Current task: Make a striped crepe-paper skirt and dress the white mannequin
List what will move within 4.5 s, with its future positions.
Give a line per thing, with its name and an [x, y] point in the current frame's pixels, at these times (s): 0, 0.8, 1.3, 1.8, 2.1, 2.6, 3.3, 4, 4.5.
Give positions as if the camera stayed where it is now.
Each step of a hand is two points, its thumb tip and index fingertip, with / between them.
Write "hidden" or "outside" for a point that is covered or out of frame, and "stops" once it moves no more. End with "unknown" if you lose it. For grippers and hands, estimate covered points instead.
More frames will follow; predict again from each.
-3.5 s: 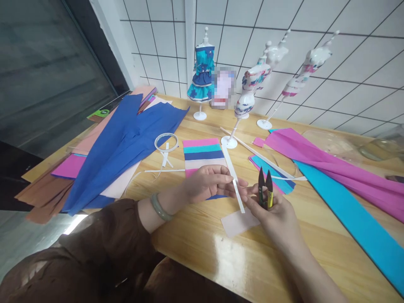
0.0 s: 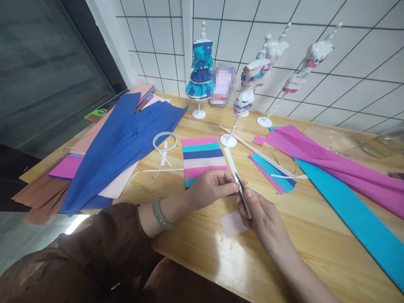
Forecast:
yellow and green thread snips: [244, 197] [248, 191] [245, 195] [241, 196] [242, 197] [244, 199] [275, 190] [264, 190] [250, 203]
narrow white tape strip: [237, 180] [239, 177] [238, 178] [235, 180] [233, 179] [235, 182] [224, 163] [231, 184] [231, 176]
left hand: [244, 187]/[238, 190] [238, 186]/[244, 187] [233, 172]/[233, 175] [236, 175]/[231, 179] [232, 172]/[228, 175] [236, 175]/[231, 178] [218, 157]/[217, 159] [228, 174]/[232, 178] [230, 170]/[232, 172]
right hand: [244, 188]/[239, 205] [251, 186]/[242, 201] [246, 188]/[238, 203] [243, 189]/[235, 204] [244, 190]/[235, 204] [246, 189]/[231, 202] [255, 194]/[261, 201] [244, 193]/[252, 196] [254, 189]/[239, 208]

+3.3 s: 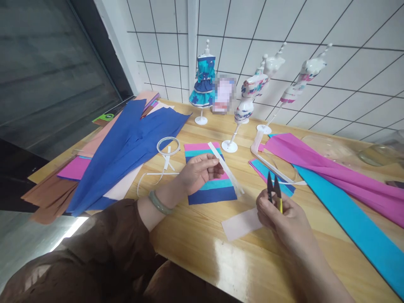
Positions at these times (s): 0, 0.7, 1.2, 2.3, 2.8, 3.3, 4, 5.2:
yellow and green thread snips: [274, 194] [264, 194] [251, 206] [246, 202] [245, 202] [244, 200] [243, 198] [250, 205]
narrow white tape strip: [225, 167] [233, 188] [232, 180] [241, 195] [240, 191] [240, 190] [240, 189] [242, 192]
left hand: [220, 162]/[219, 163] [230, 178]/[234, 181] [231, 174]/[233, 176] [243, 189]/[237, 192] [245, 190]/[237, 193] [245, 190]/[239, 193] [245, 191]/[239, 193] [237, 199]/[244, 198]
right hand: [255, 197]/[261, 205] [244, 197]/[252, 200] [254, 193]/[240, 212] [248, 190]/[228, 209] [246, 190]/[235, 210] [245, 190]/[239, 211] [244, 190]/[240, 211] [252, 190]/[240, 214]

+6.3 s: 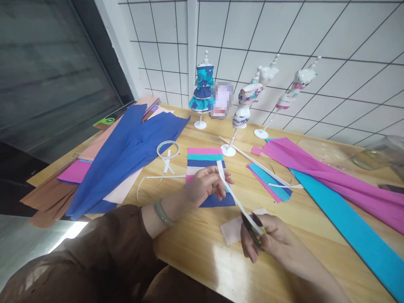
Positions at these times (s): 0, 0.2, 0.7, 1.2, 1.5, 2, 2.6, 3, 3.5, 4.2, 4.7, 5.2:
yellow and green thread snips: [252, 228] [298, 246] [290, 219] [296, 228] [288, 233] [336, 211] [356, 211] [358, 206] [303, 203] [273, 207] [269, 214] [263, 216]
narrow white tape strip: [235, 199] [224, 175] [233, 207] [241, 209] [246, 213] [272, 205] [284, 199] [302, 203] [266, 220] [252, 232] [244, 227] [242, 226]
striped crepe-paper panel: [208, 170] [208, 170] [208, 170] [208, 170] [208, 170] [208, 170] [220, 178] [221, 180] [216, 177] stops
left hand: [226, 177]/[228, 176] [223, 175]/[226, 174] [240, 197]/[238, 190] [244, 199]/[241, 195] [245, 199]/[242, 196] [236, 190]/[235, 184] [232, 197]/[238, 190] [229, 201]/[227, 194] [236, 192]/[236, 195] [256, 225]/[248, 221] [250, 218]/[246, 216] [248, 217]/[243, 216]
right hand: [266, 242]/[254, 260] [302, 263]/[292, 273] [255, 214]/[258, 205] [261, 220]/[258, 211] [251, 222]/[251, 215] [300, 196]/[305, 209] [321, 191]/[328, 208] [337, 190]/[344, 201] [287, 190]/[287, 201] [253, 198]/[264, 220] [257, 200]/[260, 215] [260, 199]/[257, 211]

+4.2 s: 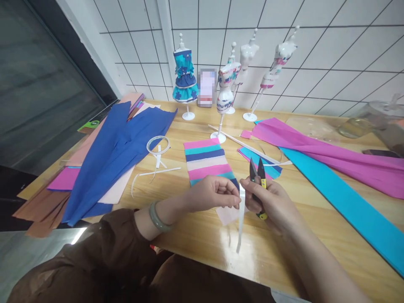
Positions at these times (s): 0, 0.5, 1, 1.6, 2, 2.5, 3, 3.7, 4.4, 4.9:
yellow and green thread snips: [259, 184] [256, 191] [250, 195] [248, 188] [249, 187] [249, 188] [253, 188] [253, 187] [255, 184] [254, 181]
narrow white tape strip: [242, 210] [233, 207] [232, 207] [228, 191] [228, 195] [227, 197] [238, 190] [238, 195] [238, 200] [237, 193]
left hand: [244, 204]/[238, 202] [238, 198]/[235, 197] [236, 197]/[233, 198] [229, 182]/[226, 185] [230, 183]/[225, 187] [229, 182]/[227, 185] [227, 185]/[232, 182] [228, 178]/[229, 184] [227, 179]/[229, 182] [221, 170]/[223, 175]
right hand: [240, 179]/[253, 199] [244, 180]/[248, 194] [247, 179]/[245, 191] [231, 187]/[240, 202] [231, 186]/[232, 187] [235, 184]/[241, 199] [236, 186]/[241, 195] [236, 184]/[242, 194] [235, 185]/[236, 193] [252, 172]/[238, 183]

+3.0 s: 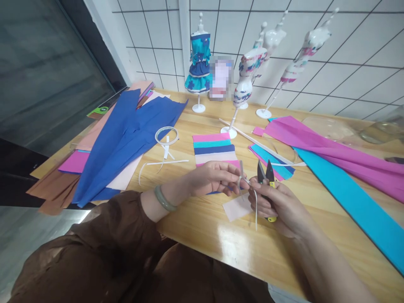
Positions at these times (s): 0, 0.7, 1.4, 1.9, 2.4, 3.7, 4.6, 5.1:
yellow and green thread snips: [267, 186] [267, 185] [269, 182] [268, 179] [282, 178] [256, 196] [249, 191] [248, 191]
narrow white tape strip: [251, 187] [250, 192] [250, 197] [249, 190] [240, 170] [245, 184] [251, 196] [249, 195]
left hand: [240, 181]/[244, 178] [242, 174]/[241, 179] [240, 174]/[241, 178] [235, 165]/[237, 170] [229, 156]/[229, 159] [240, 167]/[234, 170] [245, 178]/[239, 180] [244, 178]/[239, 182]
right hand: [249, 182]/[253, 192] [249, 181]/[253, 191] [247, 181]/[247, 190] [267, 169]/[249, 179] [290, 164]/[264, 164] [253, 178]/[240, 193] [249, 176]/[242, 203] [247, 177]/[244, 202]

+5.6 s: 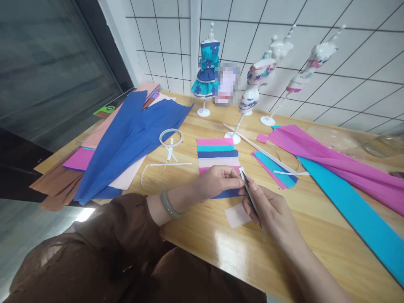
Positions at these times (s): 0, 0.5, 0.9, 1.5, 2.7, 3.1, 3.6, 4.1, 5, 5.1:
yellow and green thread snips: [251, 197] [250, 196] [251, 193] [255, 202] [248, 199] [248, 199] [248, 198] [248, 196] [267, 204] [277, 202]
narrow white tape strip: [252, 200] [251, 198] [253, 202] [252, 202] [251, 204] [252, 207] [252, 208] [251, 206] [244, 190] [243, 186]
left hand: [250, 184]/[242, 188] [249, 184]/[242, 188] [248, 181]/[247, 188] [246, 185]/[245, 191] [243, 174]/[237, 175] [247, 179]/[238, 180] [248, 180]/[239, 182] [246, 180]/[239, 182] [243, 176]/[234, 176] [241, 176]/[233, 176]
right hand: [250, 182]/[242, 199] [248, 181]/[243, 199] [251, 182]/[249, 209] [252, 179]/[246, 205] [248, 182]/[236, 195] [247, 181]/[237, 195] [246, 180]/[238, 195] [247, 181]/[236, 194] [267, 179]/[248, 195] [278, 176]/[259, 191]

